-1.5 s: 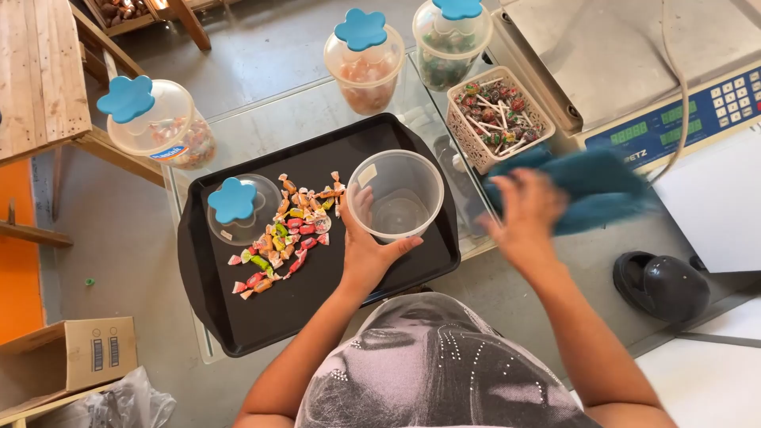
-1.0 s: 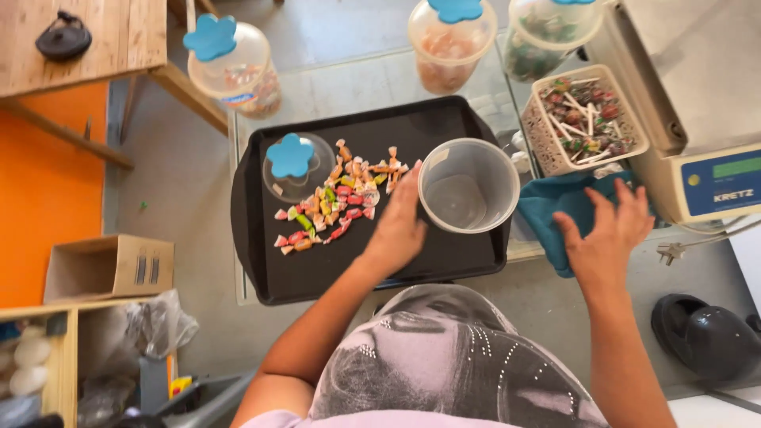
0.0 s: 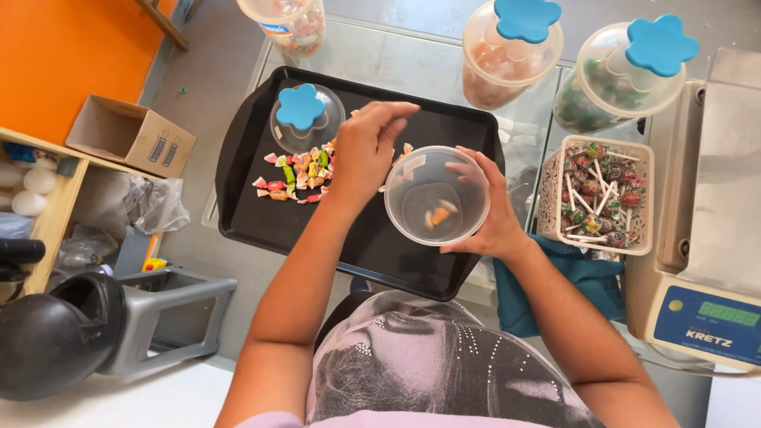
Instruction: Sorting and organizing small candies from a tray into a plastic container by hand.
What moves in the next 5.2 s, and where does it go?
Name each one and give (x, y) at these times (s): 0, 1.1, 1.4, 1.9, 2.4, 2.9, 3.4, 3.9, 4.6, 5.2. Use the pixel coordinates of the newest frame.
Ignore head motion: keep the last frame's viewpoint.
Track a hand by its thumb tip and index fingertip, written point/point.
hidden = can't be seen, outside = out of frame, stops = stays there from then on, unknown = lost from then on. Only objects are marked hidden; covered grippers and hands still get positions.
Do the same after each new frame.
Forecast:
left hand: (404, 117)/(419, 110) (390, 149)/(396, 147) (390, 157)/(391, 146) (366, 145)/(363, 143) (372, 154)/(370, 145) (372, 133)/(361, 119) (418, 144)/(422, 117) (396, 131)/(400, 120) (397, 142)/(401, 126) (409, 154)/(410, 118)
right hand: (434, 256)/(477, 149) (441, 259)/(472, 157) (446, 252)/(475, 154) (439, 248)/(473, 154) (439, 252)/(470, 159) stops

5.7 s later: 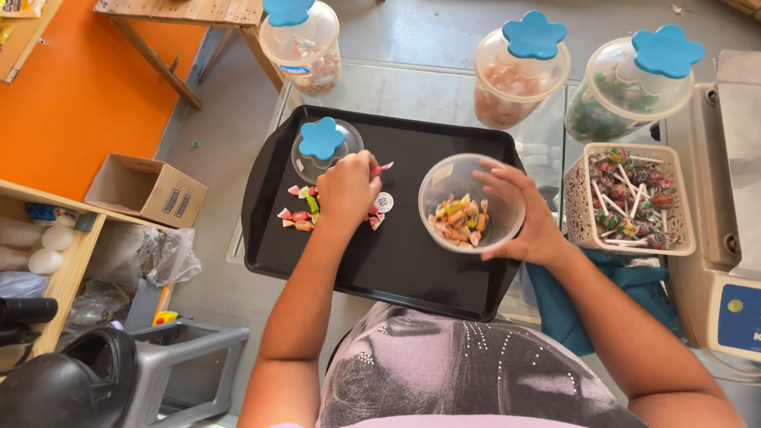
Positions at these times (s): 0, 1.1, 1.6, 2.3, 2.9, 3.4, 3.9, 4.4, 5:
green wrapped candy: hidden hidden (354, 184) (354, 184) (354, 184) (355, 179) (356, 174) (429, 162) hidden
left hand: (373, 179)/(371, 173) (391, 164)/(390, 161) (381, 236)/(380, 231) (354, 244)/(354, 234) (346, 193)/(340, 181) (395, 163)/(401, 148) (363, 181)/(352, 172) (430, 173)/(431, 154) (351, 203)/(350, 191)

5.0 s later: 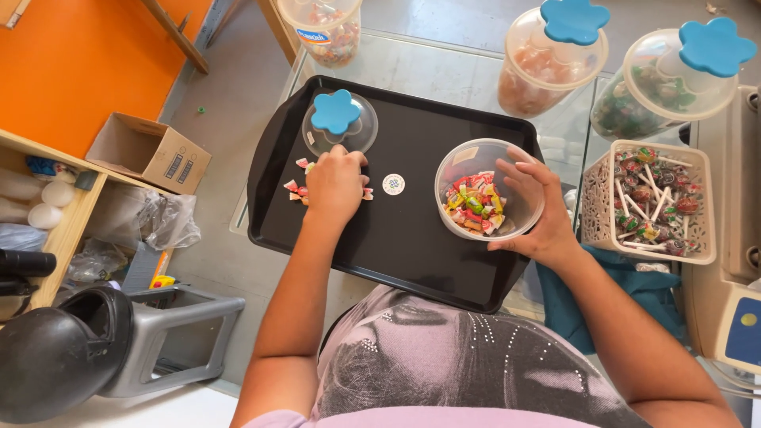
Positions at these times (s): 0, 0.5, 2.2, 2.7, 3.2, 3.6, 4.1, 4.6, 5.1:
red wrapped candy: hidden (369, 190) (369, 190) (422, 189) (478, 189) hidden hidden hidden hidden
left hand: (362, 183)/(361, 171) (354, 162)/(364, 138) (292, 422)/(253, 321) (377, 191)/(363, 169) (449, 153)/(450, 105) (356, 210)/(358, 196) (340, 180)/(332, 155) (394, 165)/(393, 151) (393, 180)/(394, 170)

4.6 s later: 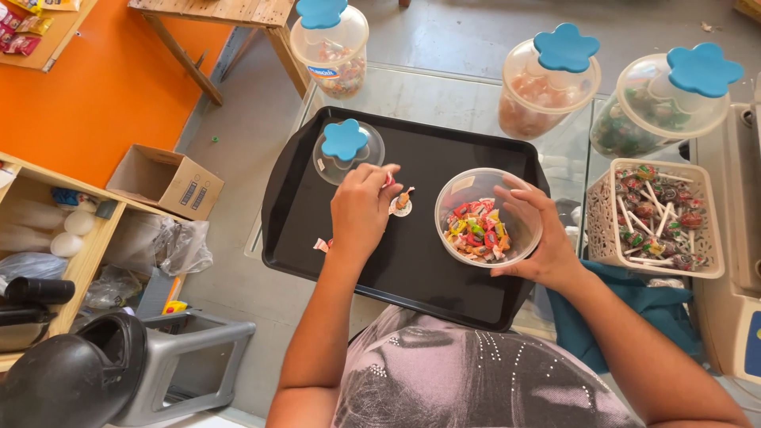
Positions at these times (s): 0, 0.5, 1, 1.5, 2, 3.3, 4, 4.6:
clear lid with blue flower knob: (347, 146) (347, 146) (347, 146) (347, 146) (347, 146) (347, 146) (354, 146) (349, 203)
teal cloth: (625, 316) (625, 316) (625, 316) (625, 316) (625, 316) (625, 316) (625, 316) (610, 324)
left hand: (402, 188)/(401, 175) (401, 201)/(402, 192) (382, 217)/(386, 209) (360, 231)/(361, 208) (341, 238)/(342, 225) (364, 267)/(360, 258) (370, 160)/(351, 118) (305, 179)/(365, 172)
right hand: (485, 277)/(512, 193) (487, 277)/(512, 192) (487, 277)/(512, 192) (488, 277)/(514, 190) (486, 277)/(512, 190) (486, 277)/(511, 192) (489, 277)/(525, 178) (565, 327)/(579, 297)

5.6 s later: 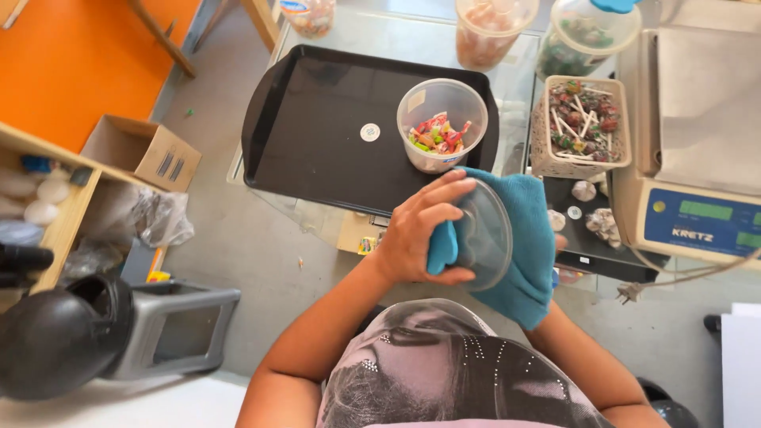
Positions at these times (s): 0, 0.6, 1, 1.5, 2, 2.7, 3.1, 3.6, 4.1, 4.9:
clear plastic container: (440, 125) (440, 125) (440, 125) (440, 125) (440, 125) (440, 125) (440, 125) (421, 152) (391, 8) (390, 15)
clear lid with blue flower knob: (471, 235) (367, 203) (348, 183) (407, 237) (460, 221) (444, 110) (431, 111) (423, 132) outside outside
teal cloth: (523, 244) (477, 172) (384, 266) (481, 228) (532, 230) (545, 202) (539, 209) stops
clear plastic container with blue label: (309, 15) (309, 15) (309, 15) (309, 15) (309, 15) (309, 15) (309, 15) (309, 15) (309, 15) outside
bunch of white and orange wrapped candies: (312, 19) (312, 19) (312, 19) (312, 19) (312, 19) (312, 19) (312, 19) (312, 19) (312, 19) outside
left hand: (483, 283)/(464, 211) (316, 180)/(337, 201) (328, 220)/(348, 216) (374, 244)/(383, 255) (463, 256)/(473, 178) (458, 132)/(444, 78) (443, 160)/(401, 90) (421, 184)/(390, 107) (417, 28)/outside outside
right hand: (507, 224)/(489, 191) (426, 230)/(451, 213) (399, 257)/(392, 252) (453, 272)/(474, 274) (521, 230)/(531, 226) (487, 207)/(487, 193) (452, 179)/(467, 129) (479, 127)/(472, 114) (437, 228)/(436, 208) (508, 261)/(506, 253)

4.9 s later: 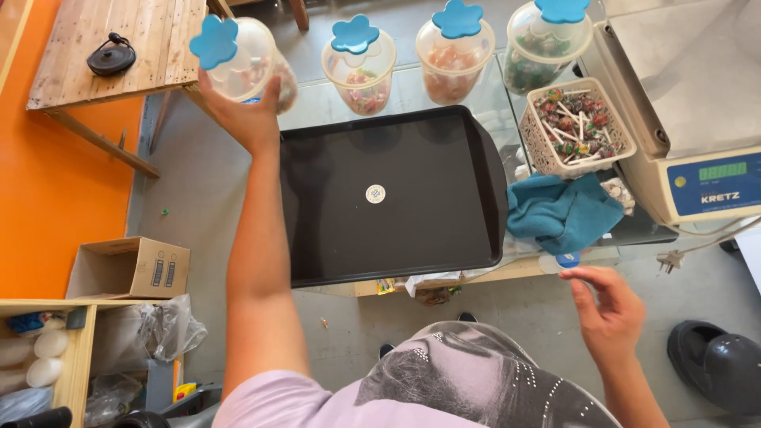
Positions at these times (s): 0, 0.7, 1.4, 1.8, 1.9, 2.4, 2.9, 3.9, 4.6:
teal cloth: (562, 210) (562, 210) (562, 210) (562, 210) (562, 210) (567, 198) (542, 199) (393, 187) (424, 213)
clear plastic container with blue label: (251, 69) (372, 206) (366, 203) (401, 168) (387, 188) (439, 203) (537, 263) (442, 236) (443, 231)
clear lid with blue flower knob: (227, 51) (328, 187) (306, 164) stops
bunch of white and orange wrapped candies: (264, 83) (388, 212) (337, 219) stops
left hand: (278, 78)/(205, 70) (322, 188)/(290, 143) (314, 175)/(277, 136) (358, 229)/(325, 175) (389, 241)/(374, 195) (455, 255)/(459, 220) (515, 313)/(544, 297) (421, 272)/(427, 260) (485, 309)/(389, 248)
right hand: (574, 279)/(570, 273) (388, 249)/(395, 205) (367, 228)/(403, 173) (391, 216)/(439, 136) (404, 233)/(443, 149) (561, 226)/(588, 205) (613, 241)/(548, 186) (464, 204)/(443, 202) (411, 250)/(392, 212)

